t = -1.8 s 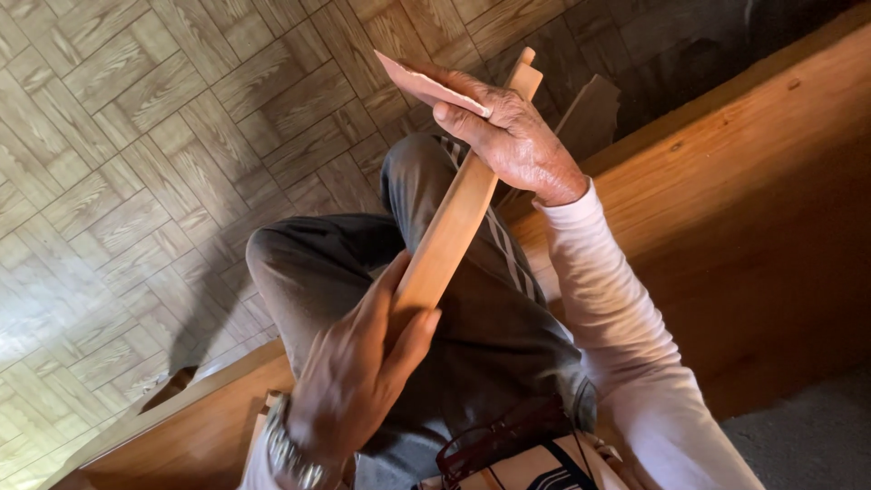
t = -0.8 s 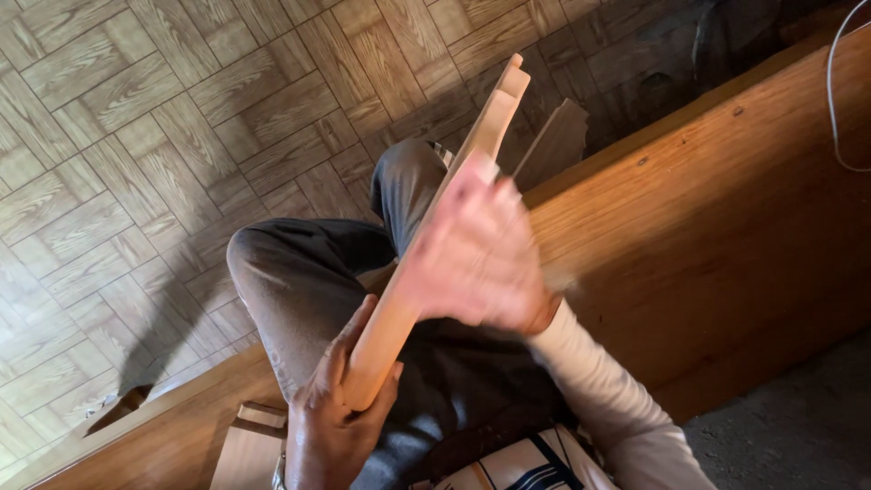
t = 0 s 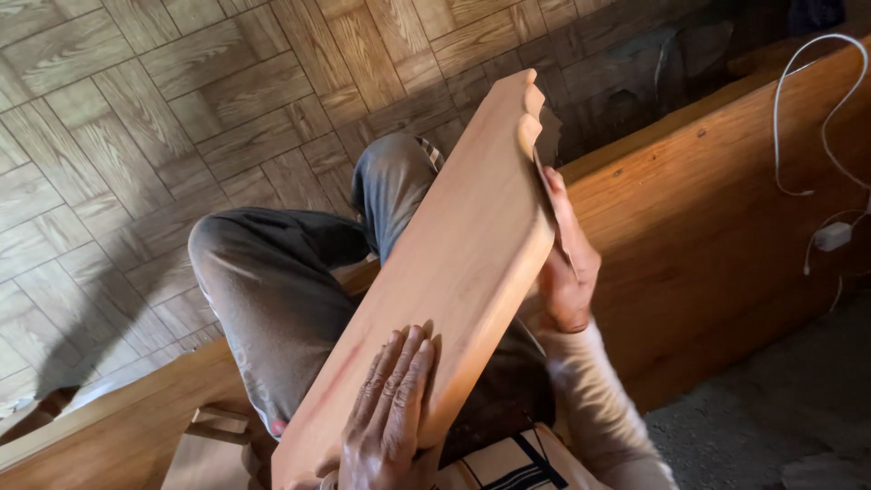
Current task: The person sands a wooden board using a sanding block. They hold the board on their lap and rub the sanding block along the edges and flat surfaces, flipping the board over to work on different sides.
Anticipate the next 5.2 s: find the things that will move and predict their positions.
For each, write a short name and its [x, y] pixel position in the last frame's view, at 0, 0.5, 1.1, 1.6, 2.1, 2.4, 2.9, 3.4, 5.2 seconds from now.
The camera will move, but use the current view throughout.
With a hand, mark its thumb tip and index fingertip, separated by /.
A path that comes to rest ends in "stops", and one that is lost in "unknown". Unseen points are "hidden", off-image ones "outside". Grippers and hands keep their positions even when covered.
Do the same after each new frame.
shaped wooden board: [429, 279] [434, 277] [435, 288] [427, 295] [410, 310] [408, 322] [403, 325] [404, 321] [393, 300]
reddish sandpaper piece: [546, 197] [572, 188] [565, 167] [553, 222] [544, 228] [515, 222] [491, 251] [441, 334] [348, 365]
left hand: [430, 408]/[421, 342] [440, 403]/[442, 352] [447, 404]/[449, 356] [451, 394]/[446, 361] [371, 419]/[389, 364] [357, 434]/[366, 371] [370, 431]/[348, 373] [373, 430]/[345, 375] [316, 444]/[286, 432]
right hand: [544, 240]/[554, 189] [605, 223]/[567, 171] [594, 181]/[548, 175] [652, 191]/[566, 169] [582, 219]/[545, 177] [556, 212]/[500, 225] [548, 258]/[458, 269] [478, 335]/[399, 354] [430, 438]/[367, 387]

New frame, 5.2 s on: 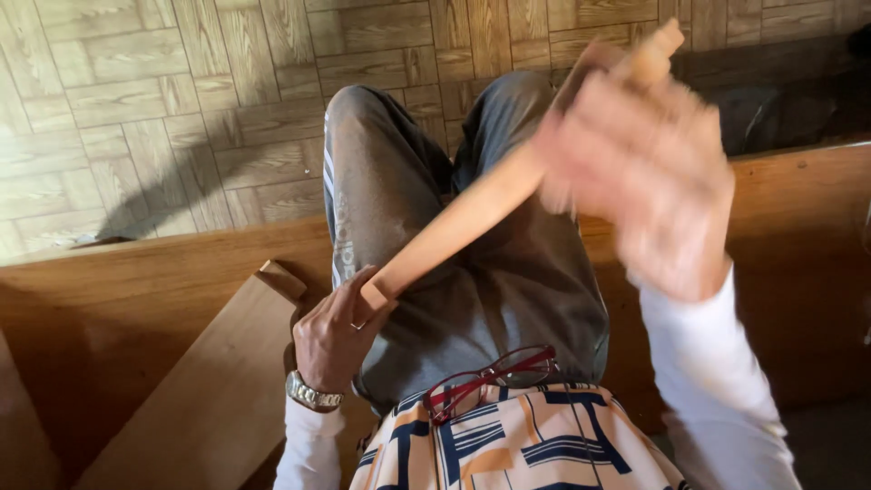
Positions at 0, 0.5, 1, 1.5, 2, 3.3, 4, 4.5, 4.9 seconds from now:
shaped wooden board: [506, 184] [510, 201] [639, 216] [598, 203] [587, 202] [442, 126] [485, 129] [508, 144] [504, 129]
reddish sandpaper piece: [578, 95] [580, 63] [779, 142] [687, 145] [752, 125] [551, 63] [589, 75] [547, 19] [674, 56]
left hand: [390, 297]/[373, 273] [405, 353]/[382, 317] [499, 371]/[507, 325] [476, 343]/[484, 301] [527, 169]/[528, 175] [455, 173]/[444, 159] [431, 131]/[391, 37] [467, 181]/[392, 167] [478, 164]/[439, 112]
right hand: [619, 188]/[582, 126] [612, 86]/[580, 37] [794, 159]/[772, 124] [672, 106]/[688, 118] [768, 140]/[763, 93] [520, 111]/[538, 83] [604, 128]/[589, 72] [589, 41]/outside [661, 95]/[696, 45]

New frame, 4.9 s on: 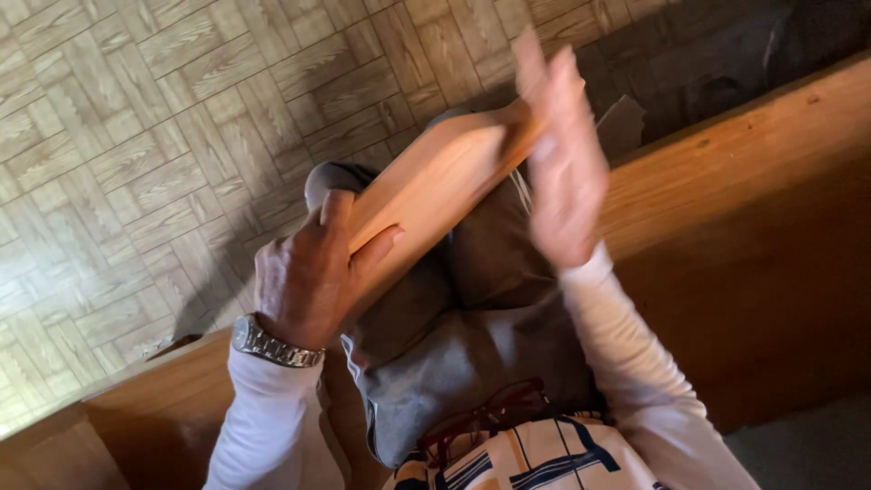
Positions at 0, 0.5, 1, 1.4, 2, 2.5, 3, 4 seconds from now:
shaped wooden board: [415, 197] [452, 208] [466, 232] [478, 234] [484, 234] [482, 227] [448, 204] [421, 210]
reddish sandpaper piece: [538, 95] [523, 145] [550, 170] [609, 148] [556, 182] [505, 239] [508, 183] [518, 133]
left hand: [399, 236]/[349, 203] [431, 270]/[385, 242] [447, 307]/[405, 272] [455, 303]/[425, 266] [460, 293]/[430, 254] [464, 293]/[430, 253] [422, 251]/[383, 225] [400, 227]/[353, 196]
right hand: [540, 133]/[555, 79] [530, 204]/[516, 153] [557, 204]/[567, 158] [621, 200]/[626, 152] [552, 206]/[557, 172] [512, 262]/[480, 254] [487, 199]/[510, 168] [512, 142]/[511, 116]

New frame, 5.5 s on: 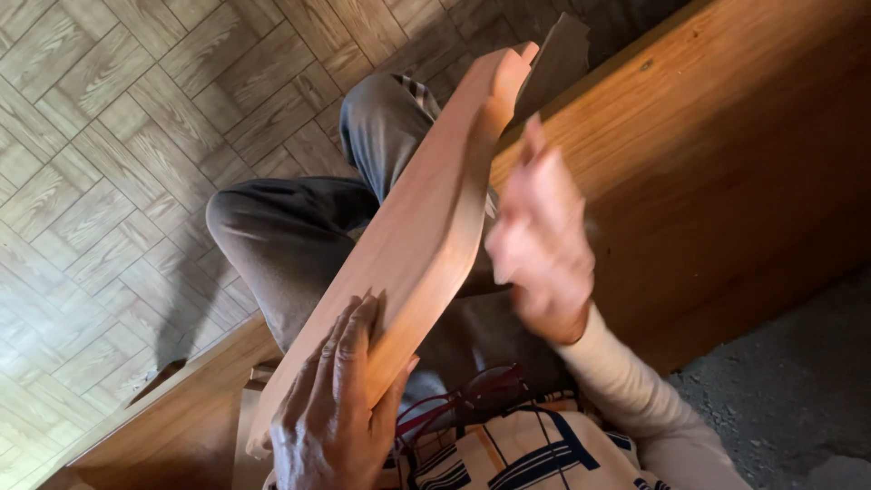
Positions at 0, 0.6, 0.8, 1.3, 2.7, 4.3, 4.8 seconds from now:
shaped wooden board: [408, 245] [405, 248] [403, 251] [393, 261] [308, 308] [322, 237] hidden
reddish sandpaper piece: [514, 197] [469, 255] [482, 204] [476, 205] [368, 155] [376, 197] [393, 248]
left hand: [410, 352]/[370, 302] [409, 354]/[369, 301] [413, 352]/[369, 302] [410, 352]/[361, 303] [417, 299]/[416, 251] [309, 322]/[244, 296] unknown
right hand: [514, 264]/[500, 251] [484, 255]/[468, 229] [465, 208]/[479, 181] [474, 218]/[476, 176] [379, 173]/[347, 116] [390, 203]/[341, 219] [387, 299]/[393, 210]

